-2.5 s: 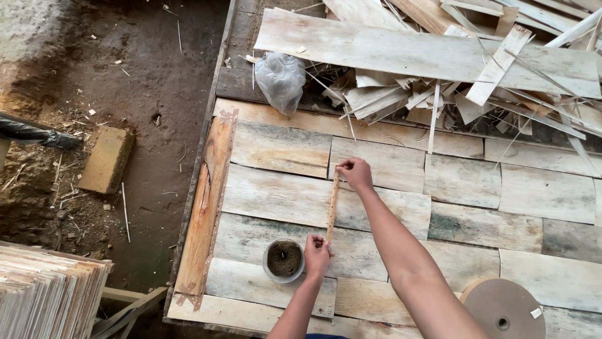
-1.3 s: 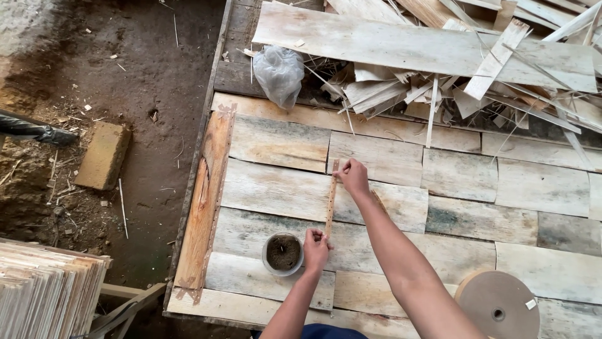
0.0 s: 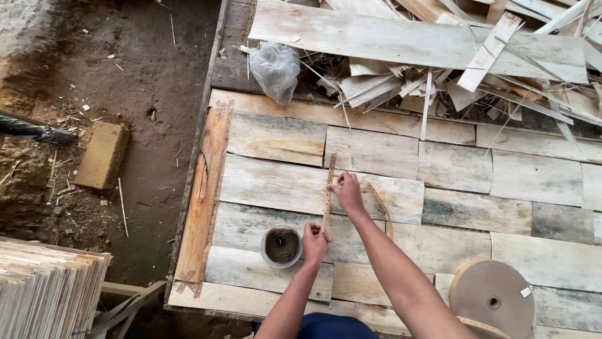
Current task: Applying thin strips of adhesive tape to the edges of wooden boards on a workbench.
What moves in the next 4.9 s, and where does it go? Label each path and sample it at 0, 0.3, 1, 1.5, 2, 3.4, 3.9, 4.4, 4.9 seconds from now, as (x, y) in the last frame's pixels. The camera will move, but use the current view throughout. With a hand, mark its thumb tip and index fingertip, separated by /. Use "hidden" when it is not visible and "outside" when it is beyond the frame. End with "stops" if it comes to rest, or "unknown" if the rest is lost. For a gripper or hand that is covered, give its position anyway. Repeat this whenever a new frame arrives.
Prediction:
loose tail of brown tape roll: (384, 209) (384, 209) (384, 209) (384, 209) (384, 209) (384, 209) (384, 209) (391, 213) (398, 216)
left hand: (322, 228)/(320, 227) (322, 228)/(320, 229) (310, 211)/(318, 197) (312, 210)/(318, 199) (311, 210)/(319, 198) (327, 219)/(319, 199) (328, 226)/(320, 198) (323, 182)/(321, 165) (325, 174)/(326, 161)
right hand: (327, 186)/(339, 182) (325, 191)/(337, 185) (324, 190)/(336, 187) (323, 199)/(336, 194) (324, 212)/(336, 197) (332, 206)/(327, 191) (325, 187)/(328, 166) (350, 170)/(351, 154) (354, 164)/(354, 164)

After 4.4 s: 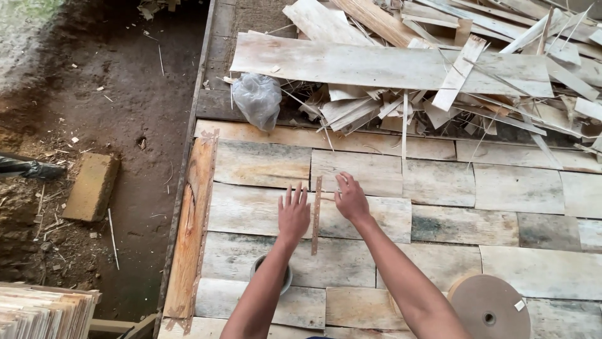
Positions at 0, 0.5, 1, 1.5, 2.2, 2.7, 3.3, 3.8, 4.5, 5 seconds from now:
perforated brown tape strip: hidden hidden hidden hidden (326, 285) (309, 291) (314, 304) (336, 326) (347, 333) (323, 316)
loose tail of brown tape roll: (374, 234) (375, 234) (375, 233) (377, 256) outside outside outside outside outside outside
left hand: (310, 207)/(307, 190) (311, 199)/(312, 186) (338, 259)/(324, 277) (322, 281)/(317, 282) (341, 299)/(334, 279) (313, 291)/(301, 270) (298, 294)/(272, 275) (339, 328)/(355, 310) (333, 329)/(361, 314) (325, 315)/(337, 286)
right hand: (336, 193)/(336, 177) (340, 187)/(340, 187) (372, 232)/(383, 226) (369, 258)/(369, 254) (343, 303)/(341, 301) (338, 317)/(334, 312) (338, 314)/(337, 307) (338, 336)/(340, 327) (341, 336)/(346, 335) (382, 308)/(389, 304)

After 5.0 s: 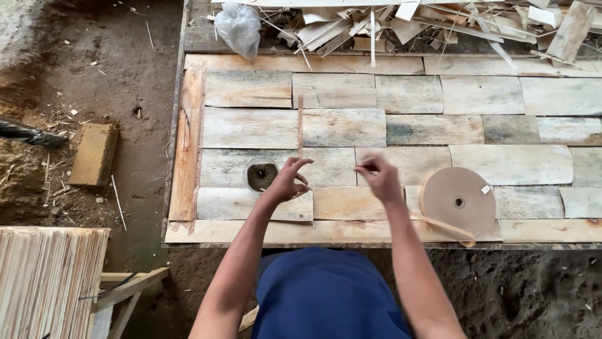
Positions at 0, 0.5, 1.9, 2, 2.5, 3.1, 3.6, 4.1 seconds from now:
perforated brown tape strip: (304, 188) (303, 188) (331, 208) (338, 206) (252, 167) (274, 200) (258, 195) (259, 195)
plastic cup with dark sponge: (262, 175) (262, 175) (268, 178) (271, 181) (281, 196) stops
loose tail of brown tape roll: (414, 215) (391, 165) stops
left hand: (306, 189)/(314, 161) (309, 187)/(306, 153) (252, 186)/(251, 181) (256, 187)/(257, 182) (259, 200)/(258, 194) (285, 222)/(282, 198) stops
right hand: (352, 170)/(359, 166) (337, 169)/(336, 168) (344, 217)/(346, 213) (345, 210)/(349, 207) (258, 171)/(262, 167) (285, 204)/(288, 199) (285, 200)/(286, 205) (281, 205)/(283, 209)

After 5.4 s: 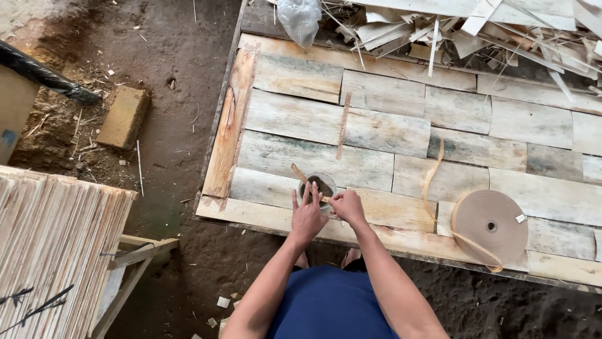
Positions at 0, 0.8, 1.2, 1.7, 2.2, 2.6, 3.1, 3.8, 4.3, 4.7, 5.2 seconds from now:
perforated brown tape strip: (309, 186) (342, 198) (405, 178) (415, 182) (382, 196) (391, 197) (395, 184) (414, 184) (402, 179) (397, 180) (388, 185)
plastic cup with dark sponge: (318, 189) (318, 189) (316, 191) (307, 167) (308, 174) stops
left hand: (326, 216)/(319, 191) (326, 215)/(321, 193) (317, 208)/(323, 206) (310, 183)/(311, 187) (375, 193)/(381, 183) (391, 196)/(397, 185) (393, 183)/(387, 164) (386, 186)/(383, 169) (384, 191)/(384, 174) (374, 192)/(380, 180) (371, 207)/(368, 188)
right hand: (331, 202)/(328, 204) (365, 200)/(362, 201) (414, 178)/(412, 179) (420, 183)/(416, 185) (400, 203)/(398, 200) (400, 204)/(400, 200) (406, 184)/(409, 172) (420, 178)/(424, 166) (424, 173)/(427, 162) (422, 168)/(425, 156) (412, 171)/(414, 159)

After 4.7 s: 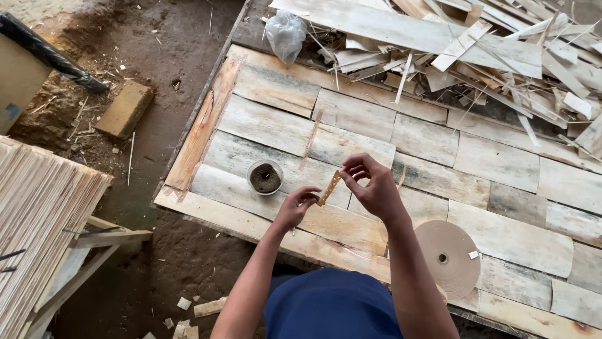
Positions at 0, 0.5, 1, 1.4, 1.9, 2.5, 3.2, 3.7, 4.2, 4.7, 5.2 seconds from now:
perforated brown tape strip: (329, 188) (321, 193) (305, 206) (306, 213) (301, 215) stops
left hand: (316, 201)/(322, 189) (311, 215)/(310, 196) (296, 232)/(287, 218) (297, 243)/(292, 217) (293, 244)/(289, 214) (290, 240)/(282, 211) stops
right hand: (341, 176)/(344, 164) (332, 178)/(336, 166) (318, 180)/(321, 173) (316, 190)/(317, 184) (309, 192)/(312, 185) (307, 192)/(310, 185) (307, 192)/(311, 186) (306, 191)/(311, 186) (308, 189)/(316, 188) (305, 193)/(315, 189) (303, 195)/(313, 202)

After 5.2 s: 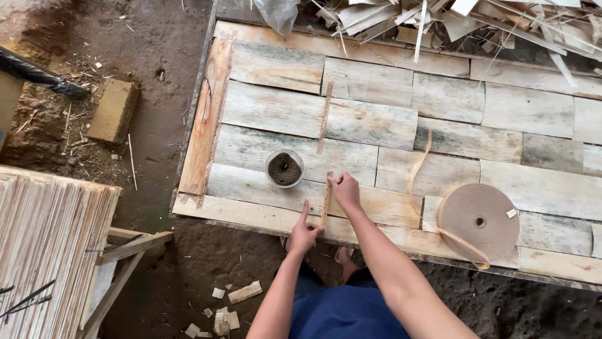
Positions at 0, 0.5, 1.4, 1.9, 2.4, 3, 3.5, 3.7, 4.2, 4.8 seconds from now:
left hand: (321, 229)/(307, 201) (321, 230)/(307, 202) (320, 230)/(307, 202) (320, 230)/(307, 201) (321, 227)/(308, 202) (314, 206)/(306, 197) stops
right hand: (326, 179)/(338, 185) (325, 187)/(336, 187) (334, 175)/(336, 185) (324, 183)/(336, 188) (322, 192)/(337, 193) (324, 190)/(334, 196) (320, 206)/(334, 198) (321, 197)/(334, 198) (320, 211)/(335, 205) (319, 221)/(333, 208)

